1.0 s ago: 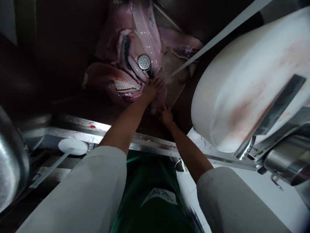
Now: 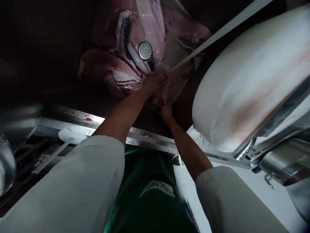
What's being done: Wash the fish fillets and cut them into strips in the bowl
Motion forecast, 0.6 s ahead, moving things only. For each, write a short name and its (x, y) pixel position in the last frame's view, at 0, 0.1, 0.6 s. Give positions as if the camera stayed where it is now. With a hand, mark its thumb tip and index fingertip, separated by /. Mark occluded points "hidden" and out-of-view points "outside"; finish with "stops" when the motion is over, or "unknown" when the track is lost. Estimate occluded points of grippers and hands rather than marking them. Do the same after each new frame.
left hand: (160, 93)/(169, 80) (160, 88)/(168, 77) (161, 86)/(168, 75)
right hand: (160, 112)/(157, 106) (160, 112)/(158, 110) (162, 101)/(160, 96)

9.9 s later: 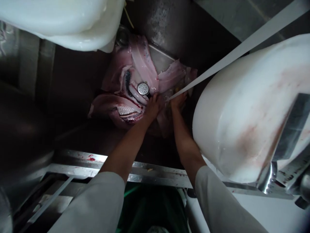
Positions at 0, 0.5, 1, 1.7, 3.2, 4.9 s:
yellow scrubbing tool: (177, 91) (167, 98) hidden hidden hidden hidden
pink fish fillet: (164, 116) (161, 115) (160, 124) (162, 110) (165, 110) (164, 116)
left hand: (161, 105)/(161, 96) (159, 102)/(159, 99) (158, 101)/(160, 98) (159, 116)/(164, 111) (163, 114)/(170, 107) (169, 103)/(166, 102)
right hand: (175, 95)/(175, 90) (170, 100)/(168, 95) (162, 127)/(160, 125) (165, 116)/(163, 112) (164, 118)/(161, 112) (174, 104)/(171, 102)

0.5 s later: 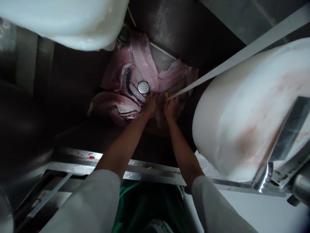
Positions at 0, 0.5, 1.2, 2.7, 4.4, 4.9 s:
yellow scrubbing tool: (167, 96) hidden hidden hidden hidden (176, 114)
pink fish fillet: (160, 114) (159, 123) (162, 108) (165, 109) (164, 114) (158, 120)
left hand: (159, 101)/(159, 97) (157, 100)/(160, 97) (159, 114)/(164, 110) (162, 113)/(170, 106) (168, 102)/(166, 101) (160, 101)/(160, 103)
right hand: (169, 98)/(168, 94) (161, 126)/(159, 123) (165, 114)/(162, 111) (163, 116)/(161, 110) (173, 102)/(170, 101) (157, 106)/(156, 103)

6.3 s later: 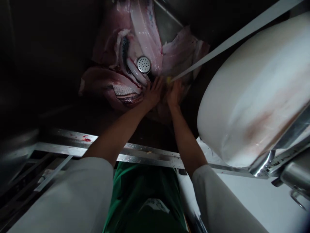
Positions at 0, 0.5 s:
yellow scrubbing tool: (170, 81) (173, 75)
right hand: (170, 90)/(171, 78) (168, 81)/(166, 75)

